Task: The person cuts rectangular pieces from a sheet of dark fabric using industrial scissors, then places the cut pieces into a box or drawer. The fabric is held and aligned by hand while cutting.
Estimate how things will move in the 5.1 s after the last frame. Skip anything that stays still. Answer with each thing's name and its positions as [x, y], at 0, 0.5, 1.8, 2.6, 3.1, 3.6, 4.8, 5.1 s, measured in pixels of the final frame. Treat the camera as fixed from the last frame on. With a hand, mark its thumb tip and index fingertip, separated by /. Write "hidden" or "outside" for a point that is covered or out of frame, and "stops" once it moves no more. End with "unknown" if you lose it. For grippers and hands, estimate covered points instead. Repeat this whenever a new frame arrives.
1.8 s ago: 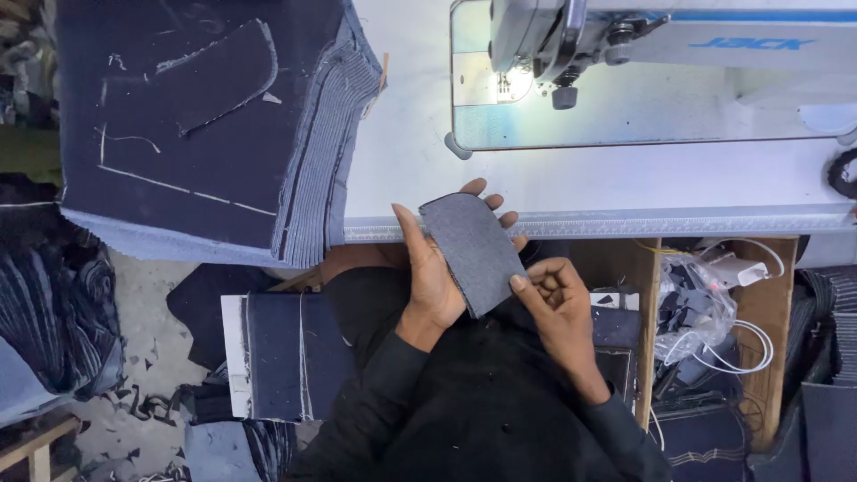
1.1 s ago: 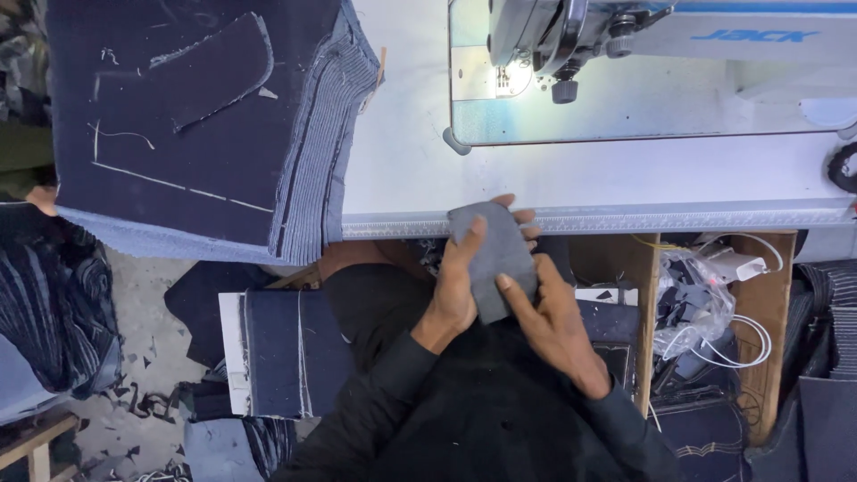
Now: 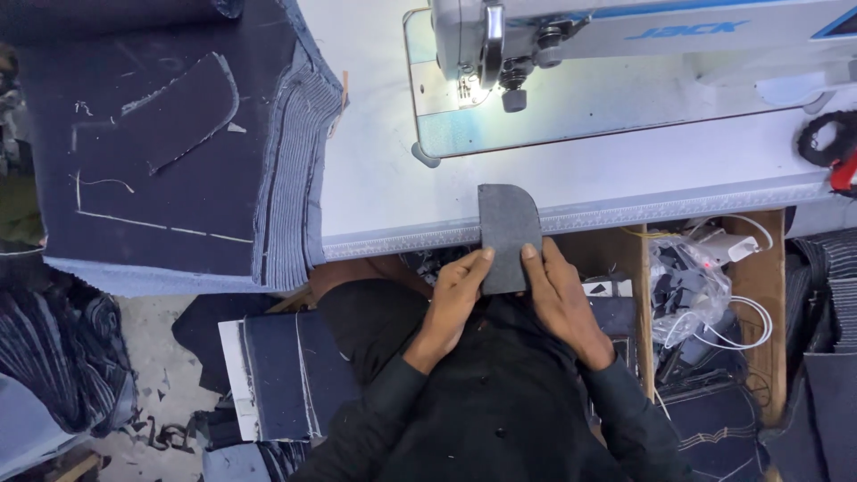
red scissors with black wrapped handles: [837, 150] [837, 150] [713, 251] [574, 298] [570, 294] [578, 278] [661, 267] [653, 299]
grey fabric piece with rounded corner: [509, 237] [517, 240] [551, 226] [571, 201] [566, 204] [584, 206] [616, 123] [616, 123]
left hand: [488, 255]/[506, 261] [500, 261]/[485, 243] [527, 249]/[520, 208] [551, 241]/[548, 206] [545, 243]/[541, 208] [554, 216]/[547, 173] [579, 222]/[587, 188] [601, 197]/[610, 171]
right hand: [527, 249]/[522, 255] [536, 248]/[529, 260] [653, 290]/[650, 281] [549, 350]/[546, 336] [532, 352]/[552, 355] [533, 327]/[541, 337] [599, 314]/[607, 332] [624, 341]/[609, 357]

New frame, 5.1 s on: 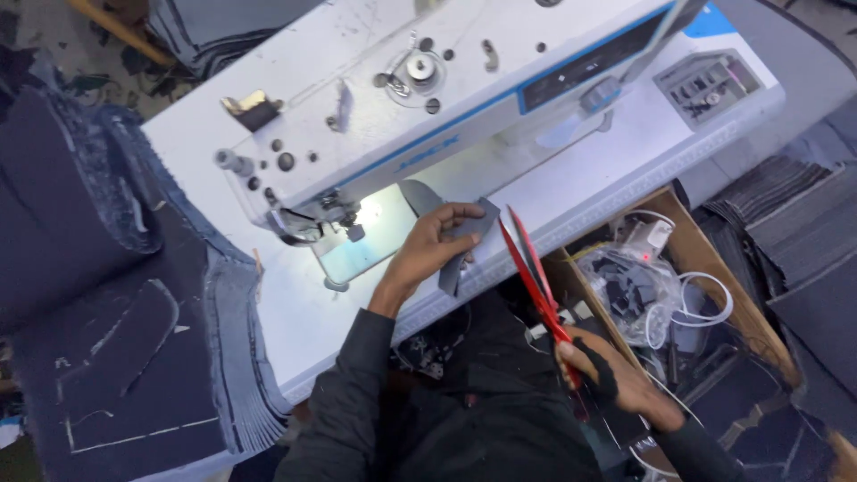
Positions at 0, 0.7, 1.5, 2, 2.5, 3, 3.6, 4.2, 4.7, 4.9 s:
red scissors with black wrapped handles: [545, 304] [555, 264] [556, 265] [550, 256] [545, 255] [545, 255] [546, 256] [538, 257] [533, 250] [534, 243]
straight grey fabric strip: [467, 246] [503, 211] [488, 191] [498, 197] [478, 184] [489, 193] [486, 188] [501, 188] [496, 189] hidden
left hand: [476, 238]/[479, 213] [505, 207]/[507, 207] [499, 199]/[488, 177] [497, 199]/[501, 202] [481, 187]/[481, 179] [487, 195]/[489, 188] [482, 185]/[486, 178] [494, 190]/[501, 197] [493, 189]/[497, 200] [476, 246]/[474, 266]
right hand: [564, 344]/[564, 362] [556, 300]/[572, 319] [564, 295]/[579, 318] [551, 291]/[570, 311] [545, 288]/[567, 310] [547, 289]/[561, 307] [544, 291]/[563, 308] [535, 287]/[552, 305] [527, 286]/[546, 306] [533, 284]/[554, 301]

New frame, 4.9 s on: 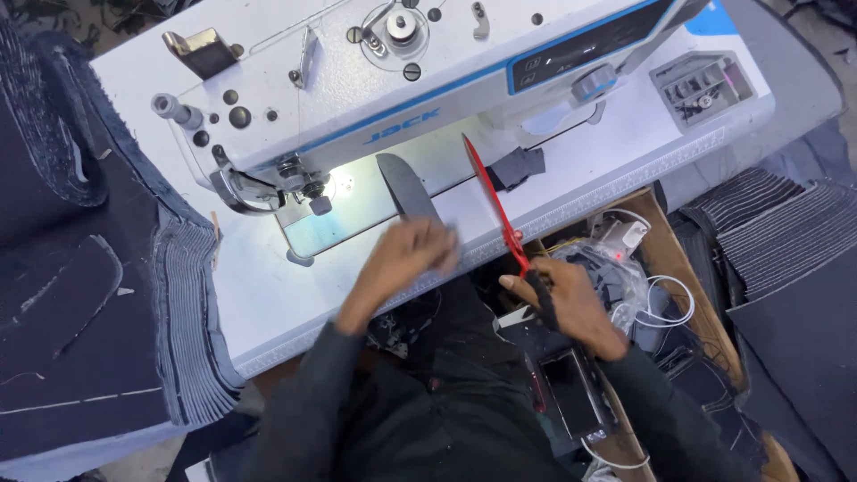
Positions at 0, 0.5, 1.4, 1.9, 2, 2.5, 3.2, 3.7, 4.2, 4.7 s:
red scissors with black wrapped handles: [513, 240] [658, 196] [662, 93] stops
grey fabric piece with rounded corner: [408, 193] [408, 193] [408, 193] [408, 193] [408, 193] [392, 283] [324, 322] [304, 339] [297, 362] [296, 361]
bunch of small cut fabric rectangles: [517, 167] [517, 167] [559, 196] hidden hidden hidden hidden hidden hidden hidden
left hand: [452, 238]/[449, 258] [394, 312]/[399, 299] [410, 367]/[413, 348] [405, 296]/[398, 271] [411, 261]/[393, 223] [418, 320]/[412, 293] [393, 287]/[446, 277] [386, 286]/[439, 270] [411, 301]/[460, 319] [413, 299]/[462, 317]
right hand: [509, 281]/[529, 300] [636, 214]/[625, 236] [539, 213]/[543, 196] [588, 276]/[598, 263] [544, 293]/[544, 283] [466, 282]/[452, 291] [451, 325]/[458, 317] [464, 314]/[470, 291] [432, 297]/[431, 284] [444, 296]/[442, 281]

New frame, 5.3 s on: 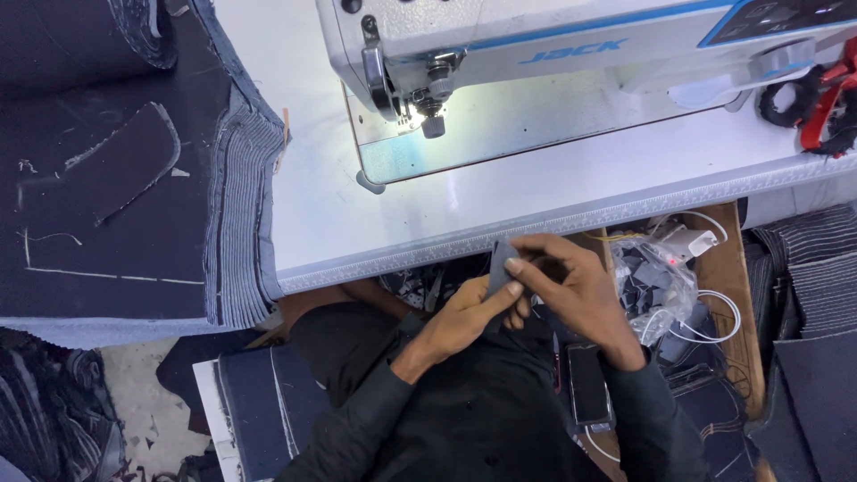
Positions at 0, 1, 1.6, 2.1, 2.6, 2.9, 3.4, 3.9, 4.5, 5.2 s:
red scissors with black wrapped handles: [822, 99] [832, 97] [548, 317] [545, 319] [547, 315] [541, 319] [551, 308] [555, 311] [547, 308] [555, 286]
grey fabric piece with rounded corner: [502, 274] [521, 230] [528, 217] [544, 215] [552, 233] [551, 247] [570, 276] [527, 268] [515, 276] [542, 210]
left hand: [514, 287]/[524, 305] [497, 265]/[505, 259] [512, 271]/[511, 243] [523, 275]/[520, 244] [522, 280]/[516, 246] [516, 269]/[509, 236] [522, 294]/[518, 255] [495, 269]/[494, 248] [489, 266]/[497, 257] [524, 217]/[517, 199]
right hand: [514, 266]/[507, 245] [774, 148]/[826, 135] [537, 373]/[544, 371] [518, 378]/[534, 350] [513, 368]/[551, 355] [517, 369]/[535, 369] [514, 357]/[540, 333] [545, 358]/[538, 340] [537, 354]/[548, 368] [542, 329]/[552, 347]

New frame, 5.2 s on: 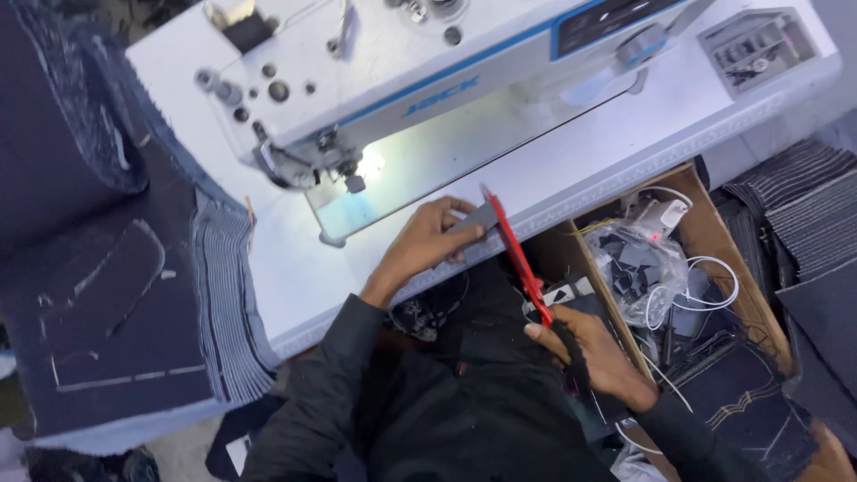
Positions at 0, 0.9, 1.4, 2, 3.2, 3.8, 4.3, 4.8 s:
red scissors with black wrapped handles: [532, 285] [569, 217] [564, 221] [551, 219] [549, 221] [700, 164] [718, 74] [718, 74]
grey fabric piece with rounded corner: [471, 225] [503, 170] [507, 167] [494, 168] [495, 168] [387, 354] hidden hidden
bunch of small cut fabric rectangles: hidden [544, 141] [544, 141] [544, 141] [544, 141] [544, 141] [531, 151] [519, 160]
left hand: [480, 231]/[474, 215] [500, 171]/[506, 163] [496, 167]/[501, 162] [490, 161]/[497, 159] [494, 168]/[496, 179] [387, 350]/[380, 359] [416, 371]/[412, 362] [408, 386]/[406, 371]
right hand: [531, 329]/[547, 344] [548, 261]/[572, 286] [557, 262]/[576, 289] [537, 260]/[552, 282] [531, 262]/[557, 284] [661, 192]/[663, 222] [496, 191]/[529, 126] [494, 183]/[503, 149]

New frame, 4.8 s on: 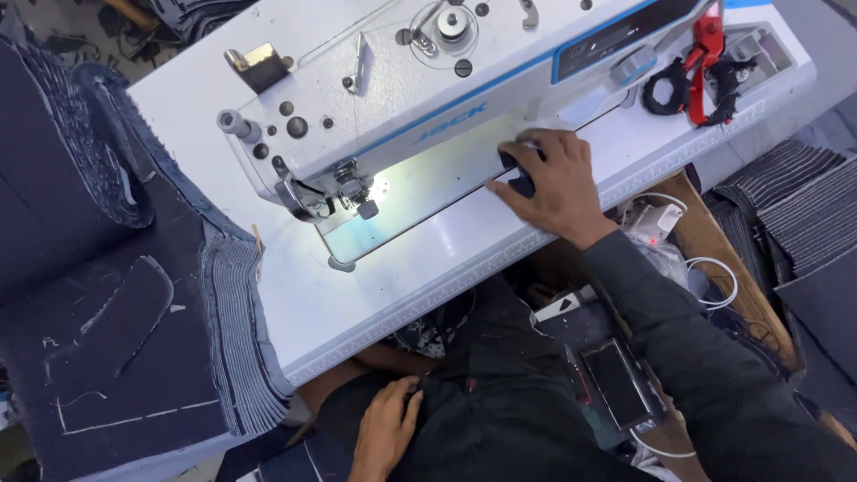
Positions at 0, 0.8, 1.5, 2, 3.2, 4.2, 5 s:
bunch of small cut fabric rectangles: [522, 163] [701, 174] [586, 257] hidden hidden hidden hidden
dark denim piece with rounded corner: [130, 311] [130, 311] [130, 311] [129, 297] [129, 272] [422, 304] [434, 281]
left hand: [418, 394]/[414, 380] [415, 387]/[412, 371] [245, 349]/[240, 342] [106, 342]/[99, 337] [116, 345]/[104, 328] [386, 307]/[402, 289] [425, 316]/[404, 300]
right hand: [497, 187]/[505, 154] [693, 186]/[685, 221] [582, 265]/[581, 263] [418, 231]/[429, 227] [427, 261]/[434, 256] [419, 301]/[427, 296] [443, 292]/[452, 289]

